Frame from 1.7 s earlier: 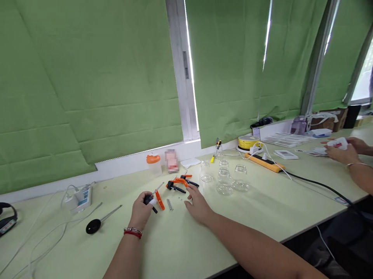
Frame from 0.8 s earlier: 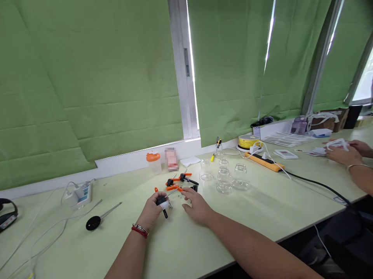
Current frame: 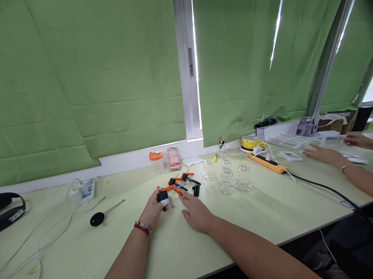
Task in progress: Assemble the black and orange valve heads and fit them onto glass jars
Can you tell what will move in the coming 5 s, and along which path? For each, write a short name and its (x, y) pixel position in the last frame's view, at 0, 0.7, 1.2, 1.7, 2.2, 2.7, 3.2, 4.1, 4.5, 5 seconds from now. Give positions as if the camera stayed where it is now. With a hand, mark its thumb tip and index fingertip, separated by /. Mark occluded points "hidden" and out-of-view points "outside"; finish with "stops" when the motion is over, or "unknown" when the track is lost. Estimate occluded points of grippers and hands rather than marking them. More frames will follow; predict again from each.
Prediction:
black valve head with metal tube: (163, 197) (163, 197) (163, 199) (160, 199) (161, 198) (159, 197) (160, 198) (174, 202) (175, 203) (181, 207)
orange curved handle: (171, 188) (170, 189) (167, 192) (165, 192) (166, 191) (164, 190) (164, 191) (180, 197) (180, 198) (181, 200)
small metal spring: (171, 203) (171, 203) (171, 203) (171, 203) (171, 203) (171, 203) hidden hidden hidden (183, 193)
left hand: (170, 199)/(167, 191) (170, 202)/(168, 189) (161, 188)/(169, 190) (160, 188)/(165, 190) (160, 189)/(164, 189) (158, 189)/(161, 189) (159, 189)/(162, 190) (173, 192)/(177, 195) (177, 194)/(179, 196) (180, 195)/(184, 198)
right hand: (185, 212)/(177, 195) (185, 218)/(176, 197) (185, 218)/(173, 202) (194, 201)/(187, 197) (189, 205)/(182, 203) (180, 210)/(173, 202) unknown

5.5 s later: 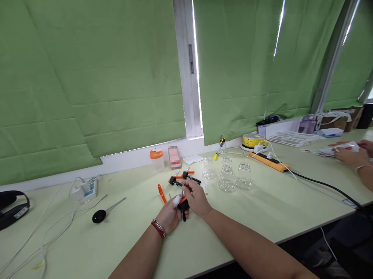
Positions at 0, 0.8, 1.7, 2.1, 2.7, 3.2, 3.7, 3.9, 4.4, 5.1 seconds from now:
black valve head with metal tube: (183, 206) (183, 207) (180, 208) (170, 197) (158, 194) (161, 195) (162, 194) (163, 195) (164, 193) (165, 194)
orange curved handle: (183, 200) hidden hidden (174, 189) (161, 185) (166, 187) stops
black plastic lever: hidden hidden hidden hidden (195, 190) (199, 185) (191, 187) (180, 201) (180, 199) (181, 198)
left hand: (182, 194)/(187, 199) (182, 194)/(186, 199) (181, 197)/(186, 196) (169, 188)/(173, 187) (156, 186)/(158, 187) (161, 186)/(164, 188) (159, 186)/(163, 189) (159, 186)/(164, 189) (171, 191)/(169, 189) (176, 198)/(171, 188)
right hand: (184, 187)/(180, 183) (181, 194)/(179, 194) (177, 215)/(173, 205) (189, 187)/(188, 177) (199, 192)/(196, 190) (206, 189)/(203, 190) (194, 190)/(188, 186) (185, 202)/(178, 200) (185, 202)/(179, 202) (186, 201)/(179, 198)

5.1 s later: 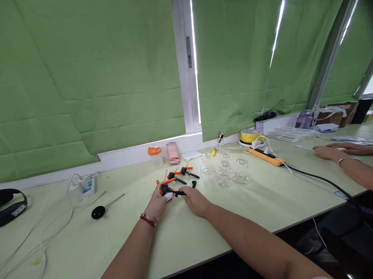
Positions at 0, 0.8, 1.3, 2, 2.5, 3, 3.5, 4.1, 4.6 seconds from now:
black valve head with metal tube: (164, 189) (167, 185) (172, 183) (172, 187) (173, 188) (175, 191) (177, 192) (169, 194) (175, 207)
orange curved handle: (166, 182) (162, 185) hidden hidden hidden hidden hidden (163, 206) (164, 217)
black plastic lever: (180, 193) (178, 194) (180, 196) (181, 199) (181, 200) (181, 201) (181, 202) (175, 200) (170, 199)
left hand: (174, 193)/(169, 184) (169, 186)/(164, 176) (182, 204)/(171, 176) (188, 208)/(176, 179) (186, 206)/(178, 179) (186, 208)/(178, 181) (186, 208)/(180, 182) (167, 185)/(167, 184) (171, 190)/(178, 195)
right hand: (184, 196)/(177, 193) (178, 200)/(172, 195) (179, 197)/(178, 198) (178, 199)/(177, 201) (179, 199)/(178, 201) (178, 200)/(177, 201) (177, 200)/(176, 202) (186, 193)/(181, 191) (186, 200)/(184, 202)

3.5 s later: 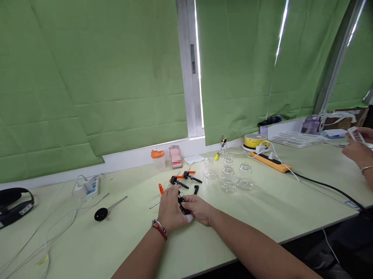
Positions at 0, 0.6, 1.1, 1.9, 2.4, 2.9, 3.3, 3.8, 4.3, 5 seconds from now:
black valve head with metal tube: (180, 196) (172, 198) (177, 212) (178, 214) stops
orange curved handle: hidden (165, 210) (166, 221) stops
black plastic lever: (184, 206) (178, 204) (173, 203) (175, 206) stops
left hand: (188, 212)/(183, 186) (169, 189)/(170, 188) (173, 193)/(180, 199) (178, 197)/(184, 198) (179, 199)/(182, 202) stops
right hand: (180, 204)/(179, 206) (189, 197)/(184, 195) (188, 204)/(186, 207) (182, 198)/(180, 197) (180, 208)/(179, 206) stops

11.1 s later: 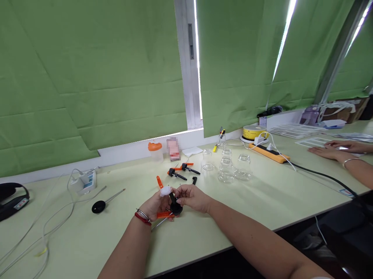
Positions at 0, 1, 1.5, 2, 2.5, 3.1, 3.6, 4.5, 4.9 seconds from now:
black valve head with metal tube: (176, 208) (176, 204) (166, 182) (180, 165) (188, 162) (190, 166) stops
orange curved handle: (164, 214) (164, 212) (159, 187) (175, 171) (192, 162) (194, 164) stops
black plastic lever: (173, 198) (175, 192) (179, 192) (189, 173) (195, 167) (198, 169) (201, 171) stops
black valve head with metal tube: (99, 207) (99, 207) (99, 207) (99, 207) (99, 207) hidden hidden hidden (150, 184)
orange curved handle: (160, 182) (160, 182) (160, 182) (160, 182) (160, 182) (160, 182) (156, 186) (176, 181) (185, 171)
left hand: (173, 188)/(177, 197) (175, 188)/(180, 195) (168, 182)/(166, 178) (152, 181)/(149, 177) (137, 186)/(134, 182) (119, 194)/(114, 193) (120, 195)/(113, 191) unknown
right hand: (176, 203)/(177, 198) (177, 201)/(177, 195) (182, 182)/(179, 194) (188, 176)/(188, 179) (199, 169)/(199, 170) (197, 173)/(194, 171) (162, 203)/(161, 201) (182, 189)/(180, 180) (187, 176)/(185, 172)

